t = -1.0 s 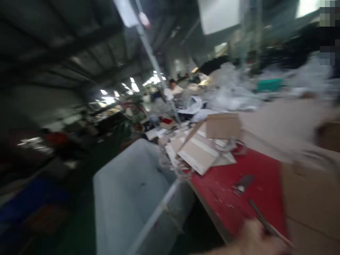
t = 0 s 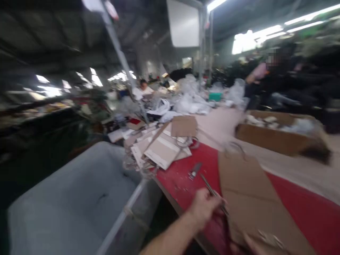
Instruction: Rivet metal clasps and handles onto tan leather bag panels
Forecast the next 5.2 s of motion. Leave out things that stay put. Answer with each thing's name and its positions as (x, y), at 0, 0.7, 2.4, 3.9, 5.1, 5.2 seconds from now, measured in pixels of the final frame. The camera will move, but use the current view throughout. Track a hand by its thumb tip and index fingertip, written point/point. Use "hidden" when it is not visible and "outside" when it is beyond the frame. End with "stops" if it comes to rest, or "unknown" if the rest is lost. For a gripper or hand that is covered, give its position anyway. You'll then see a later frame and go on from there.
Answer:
tan leather bag panel with handles: (252, 202) (255, 199) hidden (247, 195) stops
two-pronged steel punch: (211, 190) (214, 190) (217, 198) (225, 212) (231, 215) (232, 215)
left hand: (219, 188)/(219, 190) (227, 202)/(225, 200) (227, 210)/(227, 209) (230, 223)/(234, 219) (230, 224)/(236, 224) (231, 224)/(235, 224)
right hand: (217, 205)/(218, 200) (242, 234)/(234, 224) unknown

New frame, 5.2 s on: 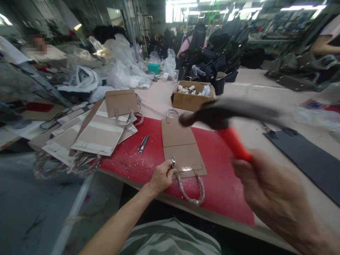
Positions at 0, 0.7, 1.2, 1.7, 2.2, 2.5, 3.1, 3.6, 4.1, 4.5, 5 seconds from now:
tan leather bag panel with handles: (181, 145) (181, 145) (183, 146) (181, 147) (179, 146) (181, 145) (180, 146) (178, 146) (179, 149) (178, 149) (175, 149)
claw hammer with red and black handle: (240, 151) (255, 183) (254, 186) stops
two-pronged steel punch: (173, 163) (173, 164) (168, 167) (159, 159) (179, 153) (178, 153) (178, 153) (178, 154) (180, 156) (182, 158) (187, 166)
left hand: (173, 169)/(175, 168) (173, 170)/(175, 168) (172, 169)/(173, 167) (166, 163)/(166, 161) (187, 160)/(187, 159) (186, 160)/(186, 160) (187, 161)/(186, 161) (187, 162)/(187, 161) (187, 163)/(188, 162) (188, 167)/(190, 165) (189, 172)/(192, 170)
right hand: (231, 163)/(229, 168) (253, 180)/(252, 186) (199, 175)/(204, 174) (199, 171)/(202, 169) (193, 174)/(193, 180) (194, 174)/(193, 180) (193, 173)/(192, 179) (192, 174)/(191, 181) (192, 181)/(189, 183) (192, 181)/(190, 183) (194, 187)/(191, 188)

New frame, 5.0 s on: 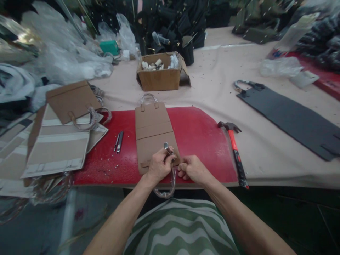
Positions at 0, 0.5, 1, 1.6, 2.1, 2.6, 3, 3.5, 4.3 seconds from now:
claw hammer with red and black handle: (235, 147) (235, 149) (255, 126) (230, 151) (238, 149) stops
two-pronged steel punch: (168, 149) (172, 152) (172, 151) (173, 151) (172, 152) (124, 134) (107, 147) (104, 140) (101, 145)
left hand: (172, 155)/(174, 152) (173, 158)/(176, 156) (174, 157)/(176, 156) (174, 157)/(176, 156) (173, 157)/(176, 156) (133, 137)/(133, 141) (110, 155)/(108, 161) (109, 144)/(105, 146) (142, 167)/(150, 167)
right hand: (181, 167)/(178, 169) (237, 158)/(240, 157) (246, 141)/(242, 150) (232, 165)/(240, 173) (221, 151)/(220, 143) (181, 164)/(177, 158) (180, 160)/(176, 155) (178, 162)/(175, 156) (172, 158)/(168, 162)

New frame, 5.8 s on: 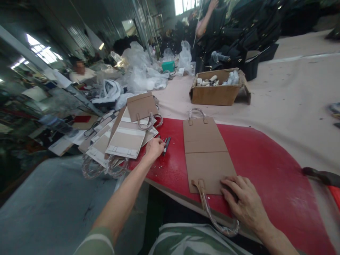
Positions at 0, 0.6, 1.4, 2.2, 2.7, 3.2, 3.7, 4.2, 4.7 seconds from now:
tan leather bag panel with handles: (207, 152) (207, 152) (207, 154) (208, 165) (211, 171) (216, 172) (213, 171) (212, 170) (215, 166)
black flat punch: (167, 144) (174, 147) (201, 170) (199, 185) (201, 189) (203, 188) (199, 189) (198, 190) (201, 182)
left hand: (163, 144)/(163, 145) (177, 149)/(173, 152) (207, 174)/(201, 168) (203, 190)/(200, 185) (208, 192)/(200, 186) (210, 192)/(202, 185) (205, 194)/(199, 187) (203, 194)/(199, 189) (206, 188)/(204, 183)
right hand: (225, 187)/(222, 183) (227, 188)/(222, 185) (232, 199)/(242, 185) (235, 233)/(228, 227) (229, 230)/(216, 236) (219, 218)/(216, 240) (218, 219)/(215, 238) (215, 217)/(212, 235) (212, 204)/(209, 221)

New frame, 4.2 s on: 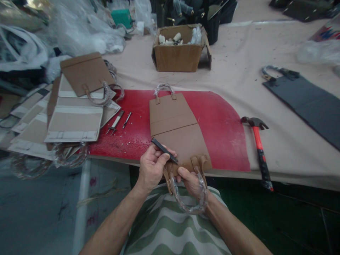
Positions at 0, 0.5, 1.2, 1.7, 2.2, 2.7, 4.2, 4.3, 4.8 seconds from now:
tan leather bag panel with handles: (176, 129) (178, 125) (176, 121) (177, 124) (177, 124) (177, 124) (177, 124) (177, 124) (177, 131)
claw hammer with red and black handle: (259, 147) (259, 147) (259, 147) (259, 147) (260, 148) (277, 130) (263, 153) stops
black flat punch: (164, 150) (167, 143) (170, 138) (172, 145) (173, 146) (175, 145) (169, 152) (169, 155) (165, 152)
left hand: (169, 152)/(166, 149) (171, 147)/(170, 143) (172, 143)/(173, 142) (174, 149)/(176, 146) (175, 150)/(177, 147) (174, 150)/(177, 147) (171, 154)/(174, 152) (172, 157)/(175, 155) (169, 155)/(170, 153)
right hand: (181, 168)/(180, 182) (178, 158)/(178, 172) (175, 158)/(172, 160) (193, 182)/(194, 189) (256, 149)/(259, 152) (255, 139)/(253, 147) (192, 177)/(186, 177) (188, 178)/(183, 176) (180, 165)/(177, 176)

